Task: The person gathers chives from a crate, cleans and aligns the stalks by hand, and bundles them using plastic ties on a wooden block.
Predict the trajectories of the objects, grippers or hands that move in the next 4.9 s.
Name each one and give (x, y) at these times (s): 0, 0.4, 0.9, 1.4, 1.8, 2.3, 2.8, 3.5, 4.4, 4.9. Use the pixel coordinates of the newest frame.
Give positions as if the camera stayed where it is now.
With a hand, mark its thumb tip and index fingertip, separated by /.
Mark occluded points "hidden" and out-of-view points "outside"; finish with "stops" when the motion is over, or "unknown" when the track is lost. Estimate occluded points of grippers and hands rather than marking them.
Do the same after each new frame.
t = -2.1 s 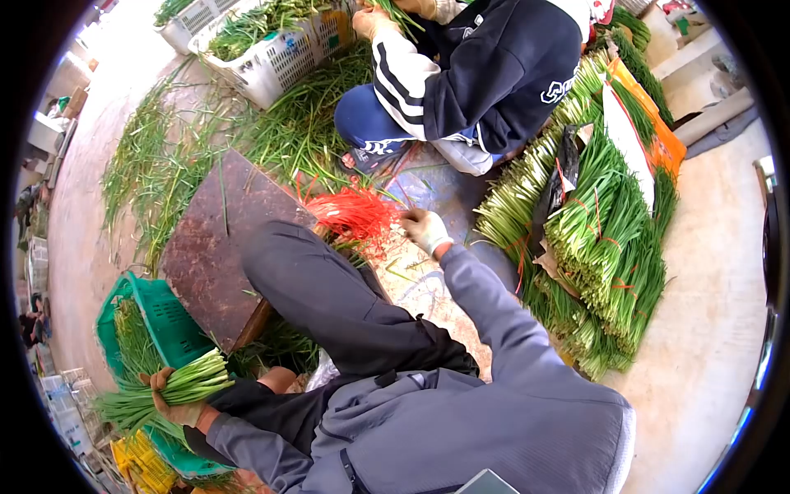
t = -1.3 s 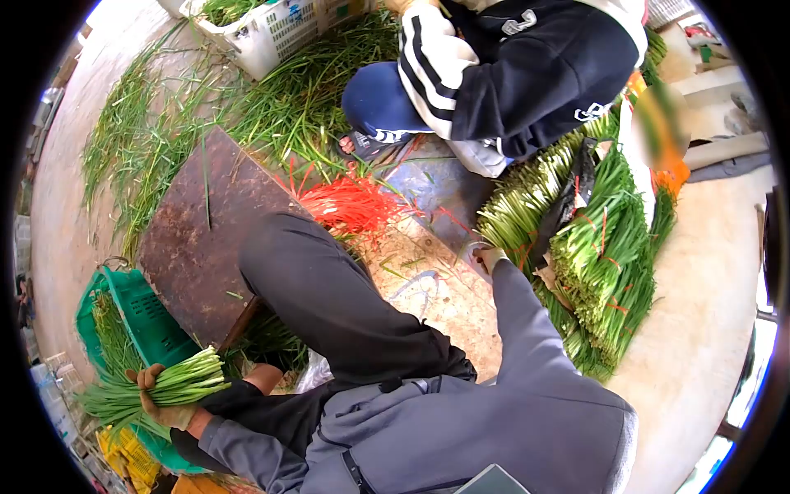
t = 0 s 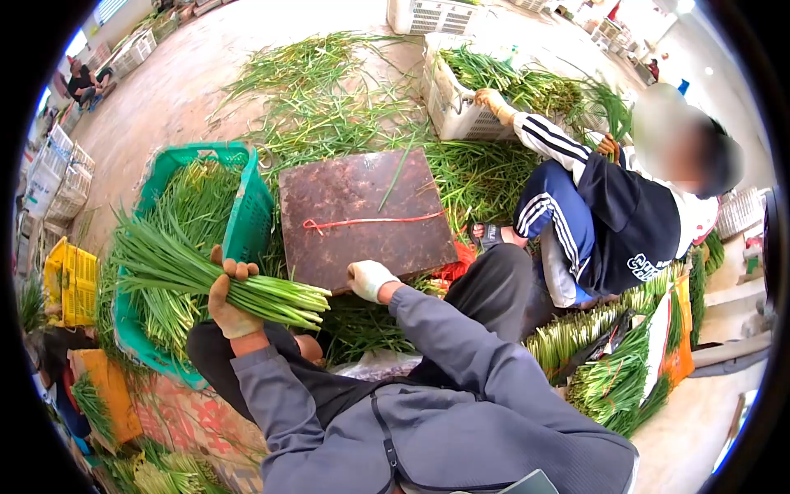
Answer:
bunch of green chives: (222, 279) (242, 240) (280, 214) (354, 201) (350, 192) (344, 214) stops
bunch of green chives: hidden hidden hidden hidden hidden (161, 271) (157, 278) (148, 266) (280, 221) (317, 221)
left hand: (223, 281)/(218, 248) (265, 263)/(261, 233) (303, 234)/(300, 219) (362, 210)/(352, 206) (374, 213)/(342, 205) (150, 268)/(141, 268) (187, 309)/(150, 313) (205, 326)/(191, 312) (253, 333)/(224, 305) (322, 306)/(321, 298)
right hand: (350, 280)/(352, 278) (384, 183)/(382, 168) (415, 170)/(411, 152) (387, 223)/(385, 219) (399, 229)/(393, 224) (379, 240)/(373, 219) (361, 253)/(353, 233) (161, 286)/(168, 267) (267, 261)/(259, 253) (278, 221)/(287, 228)

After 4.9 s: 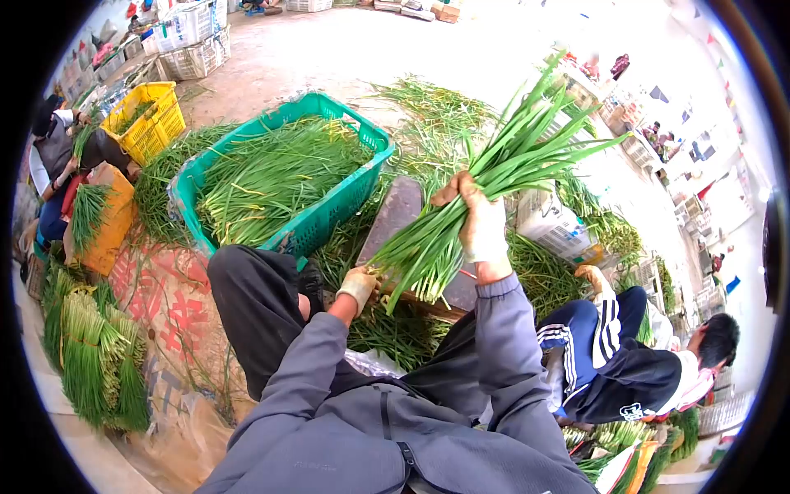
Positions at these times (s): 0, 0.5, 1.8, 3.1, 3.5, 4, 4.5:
bunch of green chives: (475, 198) (486, 217) (324, 166) (264, 189) (262, 192) (244, 205) (250, 209)
left hand: (381, 281)/(383, 276) (376, 264)/(382, 234) (359, 201)/(349, 177) (291, 192)/(280, 181) (286, 190)/(277, 182) (250, 187)/(259, 191) (261, 192)/(268, 195)
right hand: (464, 179)/(459, 188) (519, 181)/(506, 188) (358, 301)/(370, 227) (360, 246)/(357, 247) (354, 264)/(354, 260) (359, 311)/(368, 286) (364, 306)/(364, 303)

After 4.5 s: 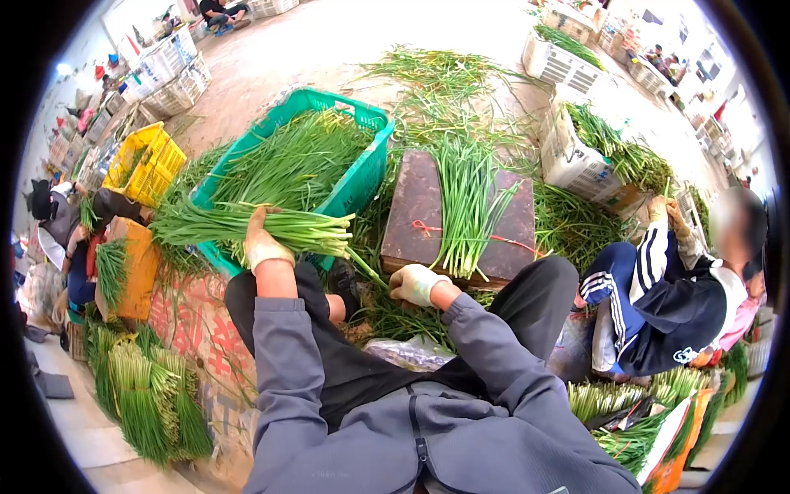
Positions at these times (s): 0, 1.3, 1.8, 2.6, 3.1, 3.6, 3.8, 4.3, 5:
bunch of green chives: (253, 227) (267, 220) (264, 232) (246, 233) (273, 229) (261, 231) (271, 223) (255, 232) (258, 232)
left hand: (259, 207)/(268, 208) (267, 204)/(267, 197) (270, 210)/(278, 208) (247, 212)/(253, 210) (280, 207)/(287, 208) (263, 211)/(270, 208) (282, 204)/(288, 203) (251, 212)/(261, 208) (261, 207)/(267, 204)
right hand: (393, 297)/(394, 294) (380, 234)/(382, 228) (339, 253)/(345, 232) (381, 278)/(381, 273) (332, 252)/(332, 240) (379, 290)/(382, 283) (334, 238)/(341, 239) (406, 305)/(410, 299) (404, 319)/(406, 317)

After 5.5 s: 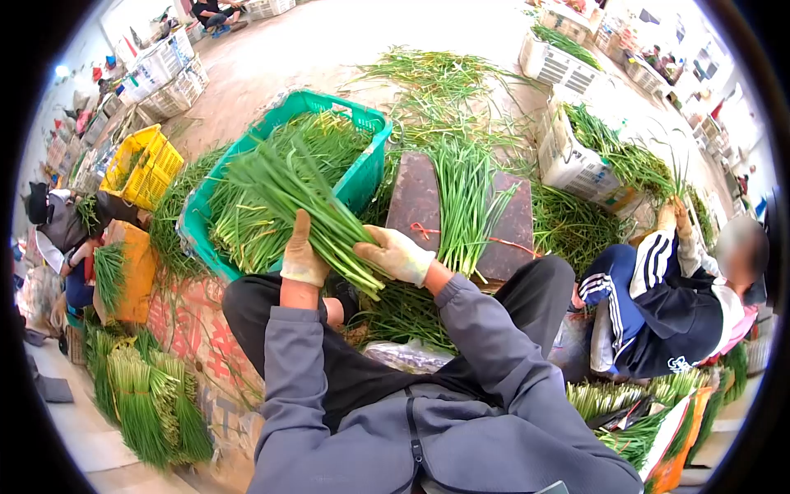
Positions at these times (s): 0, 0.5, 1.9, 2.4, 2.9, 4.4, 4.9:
bunch of green chives: (311, 212) (321, 217) (317, 214) (288, 225) (287, 226) (514, 189) (486, 207)
left hand: (300, 213)/(317, 202) (307, 213)/(335, 190) (309, 212)/(326, 193) (278, 207)/(285, 199) (277, 216)/(282, 190) (503, 204)/(479, 186) (459, 250)/(455, 241)
right hand: (355, 250)/(349, 238) (368, 241)/(376, 226) (368, 267)/(369, 263) (411, 326)/(414, 324) (402, 303)/(401, 295) (499, 239)/(531, 221) (471, 259)/(499, 247)

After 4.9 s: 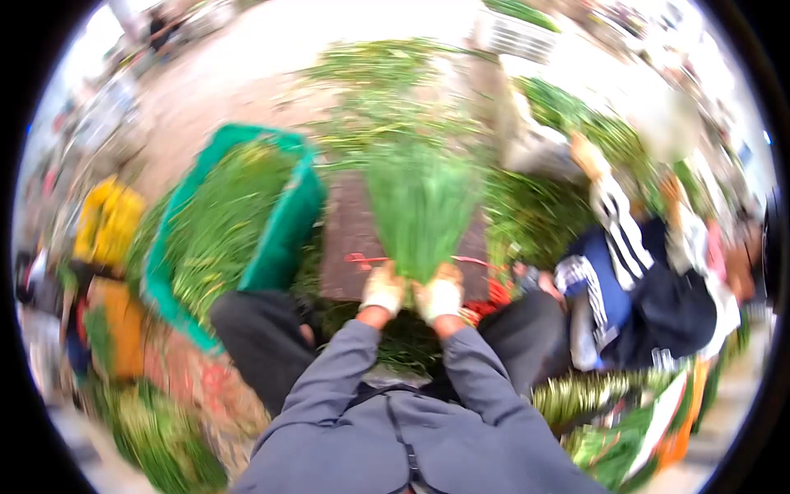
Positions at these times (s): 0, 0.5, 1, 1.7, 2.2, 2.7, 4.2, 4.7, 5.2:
bunch of green chives: hidden (220, 242) (220, 242) (190, 221) (224, 216) (229, 217) (261, 247) (256, 278) (234, 276)
left hand: (402, 277)/(398, 265) (188, 296)/(176, 284) (198, 288)/(180, 259) (184, 265)/(181, 255) (208, 271)/(197, 265) (211, 283)/(207, 275) (257, 296)/(285, 274) (232, 285)/(259, 275) (234, 288)/(238, 278)
right hand: (415, 285)/(446, 266) (414, 271)/(430, 243) (368, 288)/(368, 262) (182, 267)/(194, 276) (213, 256)/(216, 259) (218, 241)/(220, 248) (286, 310)/(293, 267) (318, 342)/(305, 302) (275, 317)/(272, 298)

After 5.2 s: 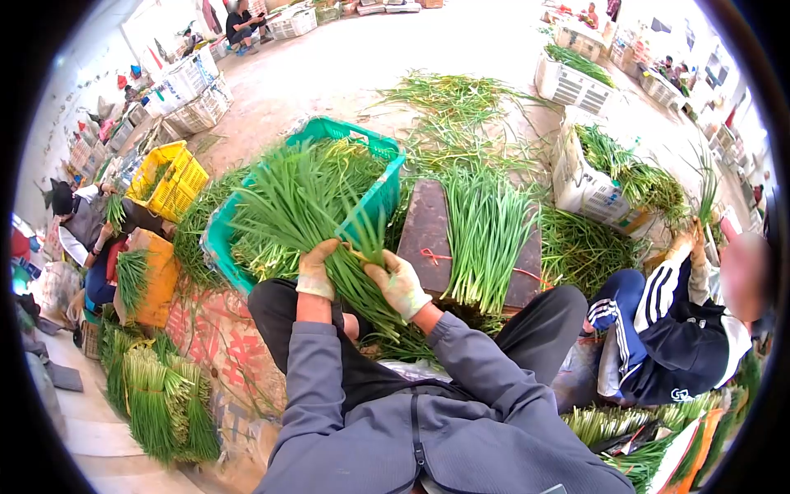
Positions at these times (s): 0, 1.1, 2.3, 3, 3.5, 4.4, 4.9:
bunch of green chives: (323, 235) (302, 221) (273, 220) (319, 209) (255, 221) (277, 223) (283, 221)
left hand: (328, 240)/(331, 235) (265, 216)/(280, 206) (235, 229)/(250, 212) (273, 204)/(291, 190) (214, 237)/(225, 221) (236, 227)/(252, 210) (240, 226)/(254, 211)
right hand: (365, 270)/(364, 256) (374, 217)/(343, 235) (517, 193)/(489, 198) (323, 256)/(322, 240) (385, 321)/(378, 315) (330, 232)/(324, 231) (347, 221)/(341, 218)

